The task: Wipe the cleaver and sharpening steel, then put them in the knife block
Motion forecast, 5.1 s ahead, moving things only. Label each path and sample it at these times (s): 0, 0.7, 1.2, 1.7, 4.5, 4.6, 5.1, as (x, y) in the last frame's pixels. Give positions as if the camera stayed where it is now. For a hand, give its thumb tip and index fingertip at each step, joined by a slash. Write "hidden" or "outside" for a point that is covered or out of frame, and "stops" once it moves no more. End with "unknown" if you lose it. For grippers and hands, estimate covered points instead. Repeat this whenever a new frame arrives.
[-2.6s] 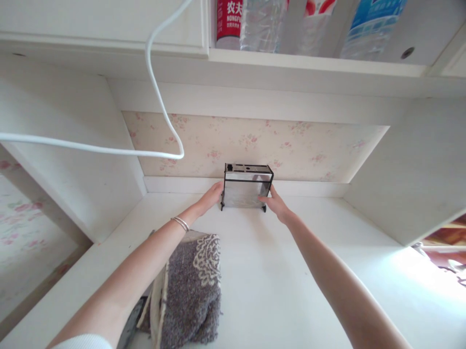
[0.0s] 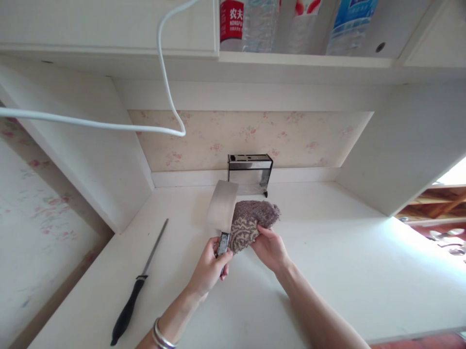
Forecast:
steel cleaver with dark handle: (223, 215) (230, 219) (239, 217) (246, 214) (235, 211) (240, 206) (240, 208)
gray-brown patterned towel: (251, 222) (246, 238) (241, 252) (245, 248) hidden (238, 252) (241, 255)
left hand: (232, 250)/(225, 244) (234, 263)/(230, 255) (238, 275)/(240, 257) (240, 277)/(243, 258) (227, 251)/(218, 243) (230, 255)/(221, 243) (230, 265)/(225, 249)

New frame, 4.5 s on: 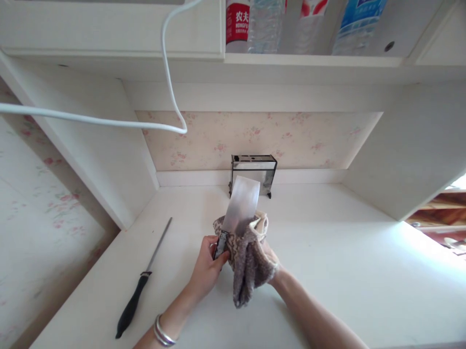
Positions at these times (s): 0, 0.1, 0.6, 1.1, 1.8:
steel cleaver with dark handle: (239, 211) (244, 207) (244, 208) (245, 209) (237, 221)
gray-brown patterned towel: hidden (241, 252) (244, 256) (251, 254) (255, 251)
left hand: (230, 250)/(221, 242) (233, 254)/(224, 243) (233, 264)/(228, 248) (227, 256)/(224, 245) (229, 247)/(229, 256)

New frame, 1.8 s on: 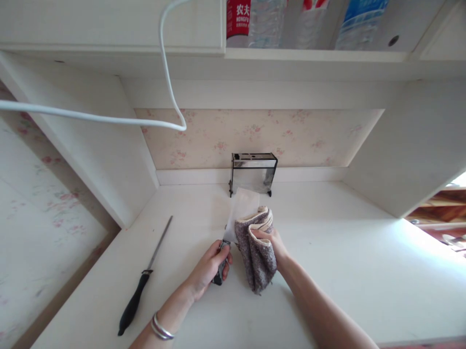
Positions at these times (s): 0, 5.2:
steel cleaver with dark handle: (237, 219) (248, 232)
left hand: (229, 245)/(229, 254) (226, 254)/(230, 256)

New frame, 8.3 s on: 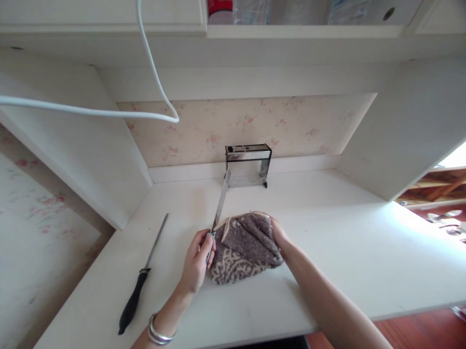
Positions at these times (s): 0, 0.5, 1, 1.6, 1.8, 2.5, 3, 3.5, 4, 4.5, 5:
steel cleaver with dark handle: (219, 209) (221, 206) (222, 207) (248, 216) (252, 216) (256, 218) (259, 220) (267, 224) (265, 232) stops
gray-brown patterned towel: (244, 248) (246, 249) (249, 246) (335, 247) (336, 246) (338, 245) (338, 244) (337, 242) (333, 237) (332, 234) (319, 200)
left hand: (211, 237)/(215, 236) (213, 239)/(216, 234) (219, 236)/(219, 233) (241, 239)/(241, 238) (245, 238)/(245, 237) (251, 241)/(249, 238) (260, 244)/(256, 247) (278, 250)/(277, 252) (233, 242)/(236, 247) (159, 258)/(146, 257) (157, 274)/(143, 281)
right hand: (262, 215)/(257, 217) (269, 210)/(265, 212) (257, 277)/(243, 249) (311, 261)/(299, 244) (298, 260)/(292, 242) (308, 254)/(308, 233) (312, 254)/(323, 233) (312, 252)/(329, 227) (322, 257)/(322, 229) (328, 250)/(323, 231) (340, 201)/(337, 196)

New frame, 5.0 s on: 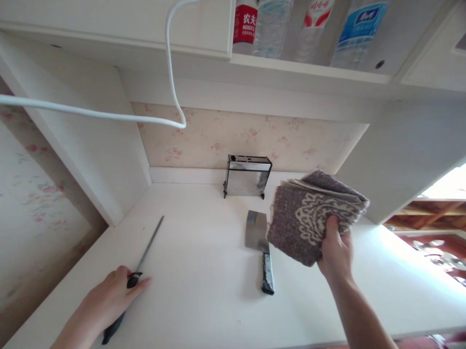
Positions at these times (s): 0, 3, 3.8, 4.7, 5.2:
black-handled sharpening steel: (137, 271) (234, 250) (219, 242) (226, 247) (230, 244)
gray-brown patterned towel: (315, 216) (272, 217) (283, 213) hidden hidden
left hand: (148, 275)/(132, 281) (228, 253)/(222, 259) (213, 242)/(215, 256) (223, 255)/(224, 256) (226, 255)/(226, 253)
right hand: (333, 218)/(331, 214) (274, 212)/(269, 208) (293, 211)/(283, 203) unknown

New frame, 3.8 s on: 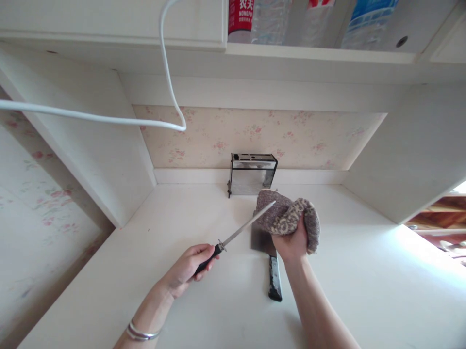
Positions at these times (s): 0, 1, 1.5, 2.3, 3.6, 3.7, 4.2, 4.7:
steel cleaver with dark handle: (265, 243) (265, 243) (265, 243) (265, 243) (265, 243) (265, 243) (268, 236) (264, 220)
black-handled sharpening steel: (222, 245) (229, 250) (233, 248) (231, 245) (226, 244) (228, 245) (237, 252) (238, 254)
gray-brown patterned towel: (288, 218) hidden hidden (308, 219) (332, 248) (329, 244) stops
left hand: (215, 246)/(218, 259) (226, 259)/(228, 260) (230, 259)/(230, 256) (225, 258)/(224, 248) (222, 259)/(223, 250) (223, 261)/(225, 252) (236, 268)/(234, 257) (238, 269)/(237, 262)

